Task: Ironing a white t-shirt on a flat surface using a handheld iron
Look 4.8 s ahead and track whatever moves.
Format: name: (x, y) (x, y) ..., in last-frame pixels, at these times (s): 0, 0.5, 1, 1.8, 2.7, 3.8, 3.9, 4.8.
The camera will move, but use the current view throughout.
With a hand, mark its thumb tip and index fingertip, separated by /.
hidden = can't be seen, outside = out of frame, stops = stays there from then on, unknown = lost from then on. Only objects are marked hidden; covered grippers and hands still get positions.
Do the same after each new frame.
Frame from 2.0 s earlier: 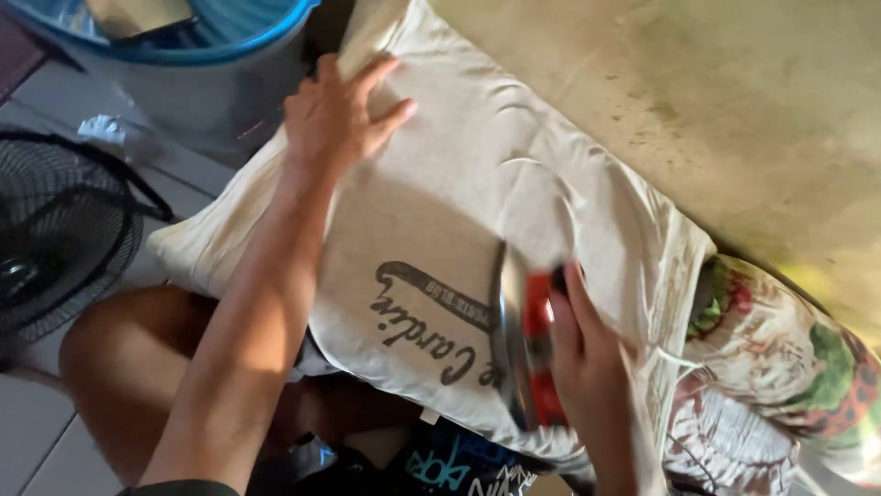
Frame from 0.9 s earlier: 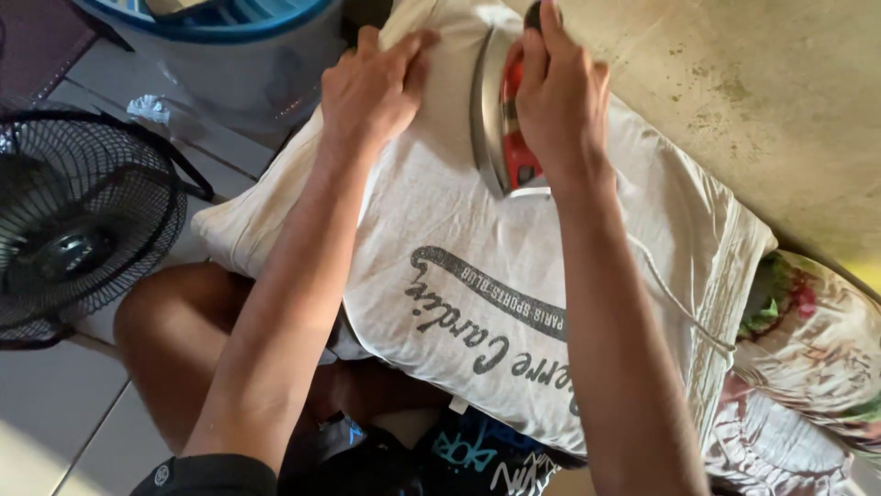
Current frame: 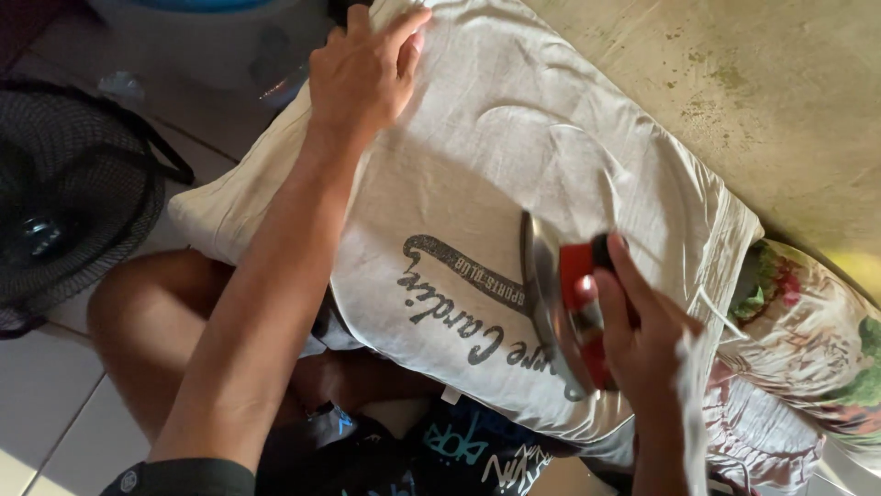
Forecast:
red and silver clothes iron: (570, 306) (527, 88) (584, 256) (631, 246) (608, 144) (546, 94) (540, 125) (660, 245)
left hand: (412, 38)/(421, 12) (409, 36)/(422, 13) (408, 36)/(426, 12) (559, 129)/(560, 84) (504, 73)/(499, 34) (422, 31)/(428, 5) (422, 29)/(427, 5) (425, 39)/(430, 4)
right hand: (605, 287)/(617, 245) (548, 22)/outside (611, 218)/(621, 175) (668, 207)/(680, 172) (645, 84)/(661, 55) (578, 17)/outside (558, 65)/(560, 24) (709, 204)/(719, 180)

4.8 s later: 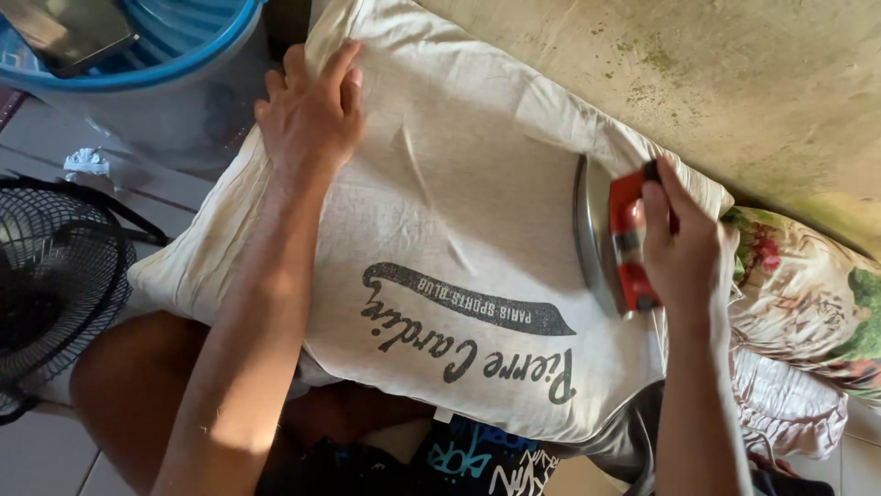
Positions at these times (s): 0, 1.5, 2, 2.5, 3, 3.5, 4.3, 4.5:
red and silver clothes iron: (617, 237) (639, 211) (617, 188) (601, 174) (562, 294) (588, 232) (599, 313) (590, 284)
left hand: (352, 77)/(352, 43) (352, 79)/(353, 45) (351, 78)/(348, 46) (353, 81)/(349, 48) (353, 84)/(349, 53) (486, 238)/(491, 133) (560, 128)/(568, 111) (550, 126)/(557, 104)
right hand: (652, 191)/(662, 164) (682, 161)/(690, 136) (643, 136)/(652, 106) (625, 119)/(638, 90) (586, 276)/(576, 232) (607, 185)/(622, 150) (607, 289)/(621, 245) (603, 257)/(618, 216)

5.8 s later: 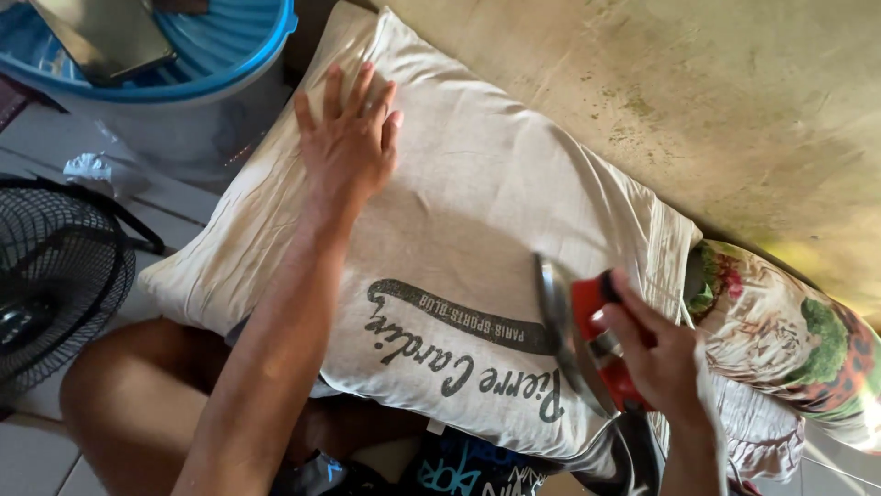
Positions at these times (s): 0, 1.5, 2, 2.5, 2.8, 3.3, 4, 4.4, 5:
red and silver clothes iron: (588, 338) (518, 368) (496, 268) (525, 391) (580, 346) (566, 185) (557, 338) (528, 244) (501, 132)
left hand: (395, 113)/(391, 80) (356, 106)/(364, 85) (356, 104)/(365, 83) (355, 105)/(365, 85) (358, 106)/(366, 82) (354, 105)/(364, 84) (356, 109)/(365, 83) (357, 107)/(363, 83) (348, 104)/(361, 82)
right hand: (611, 317)/(620, 280) (541, 369)/(541, 320) (501, 228)/(513, 187) (547, 393)/(542, 341) (605, 324)/(617, 288) (584, 131)/(602, 108) (572, 325)/(576, 281) (539, 199)/(549, 164) (517, 69)/(531, 40)

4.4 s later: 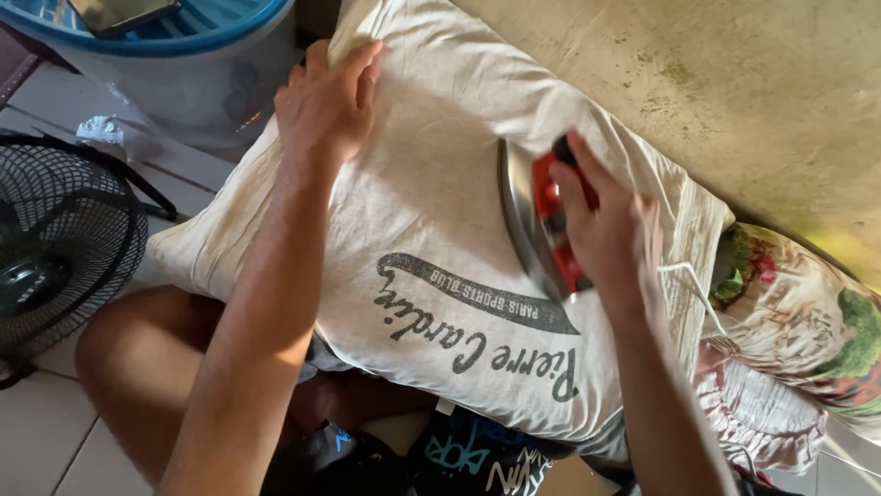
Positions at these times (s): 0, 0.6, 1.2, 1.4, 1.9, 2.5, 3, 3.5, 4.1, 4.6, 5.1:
red and silver clothes iron: (545, 220) (521, 99) (544, 352) (537, 342) (454, 165) (423, 229) (524, 371) (582, 227) (595, 210) (621, 372) (643, 230)
left hand: (368, 70)/(374, 43) (357, 66)/(372, 42) (361, 71)/(373, 49) (361, 71)/(372, 47) (360, 58)/(364, 34) stops
right hand: (560, 173)/(572, 134) (541, 27)/outside (563, 334)/(576, 282) (555, 333)/(565, 282) (458, 113)/(467, 68) (426, 195)/(422, 144) (551, 379)/(549, 326) (602, 186)/(621, 151) (625, 151)/(642, 125) (657, 343)/(681, 310) (682, 179)/(696, 160)

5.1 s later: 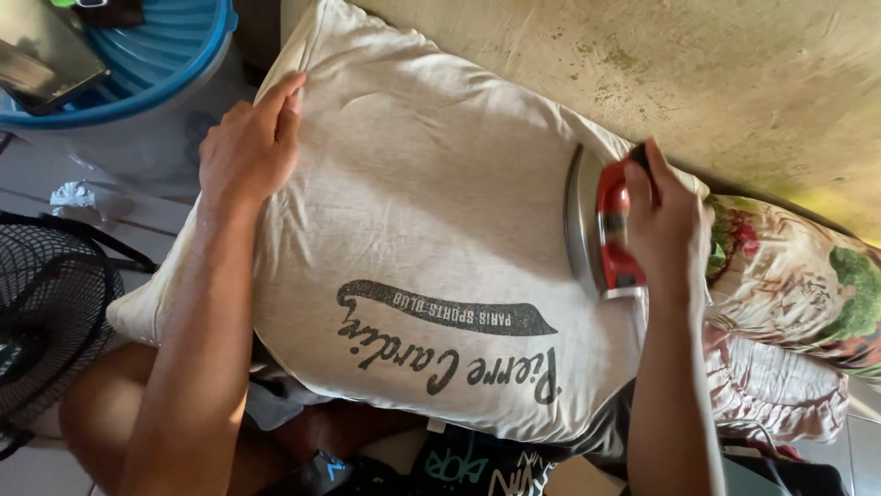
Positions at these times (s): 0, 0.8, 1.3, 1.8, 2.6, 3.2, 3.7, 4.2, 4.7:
red and silver clothes iron: (606, 223) (589, 323) (580, 176) (545, 155) (430, 104) (382, 102) (461, 332) (531, 242) (519, 184)
left hand: (287, 100)/(297, 75) (287, 103)/(295, 84) (287, 101)/(295, 79) (290, 100)/(297, 83) (289, 104)/(299, 86) (285, 107)/(297, 85) (281, 104)/(292, 77) (293, 107)/(293, 87) (423, 109)/(417, 69)
right hand: (633, 167)/(648, 145) (604, 277)/(622, 241) (589, 119)/(601, 98) (540, 111)/(540, 77) (412, 50)/(412, 16) (361, 36)/(357, 2) (488, 328)/(469, 284) (536, 202)/(544, 163) (530, 139)/(534, 101)

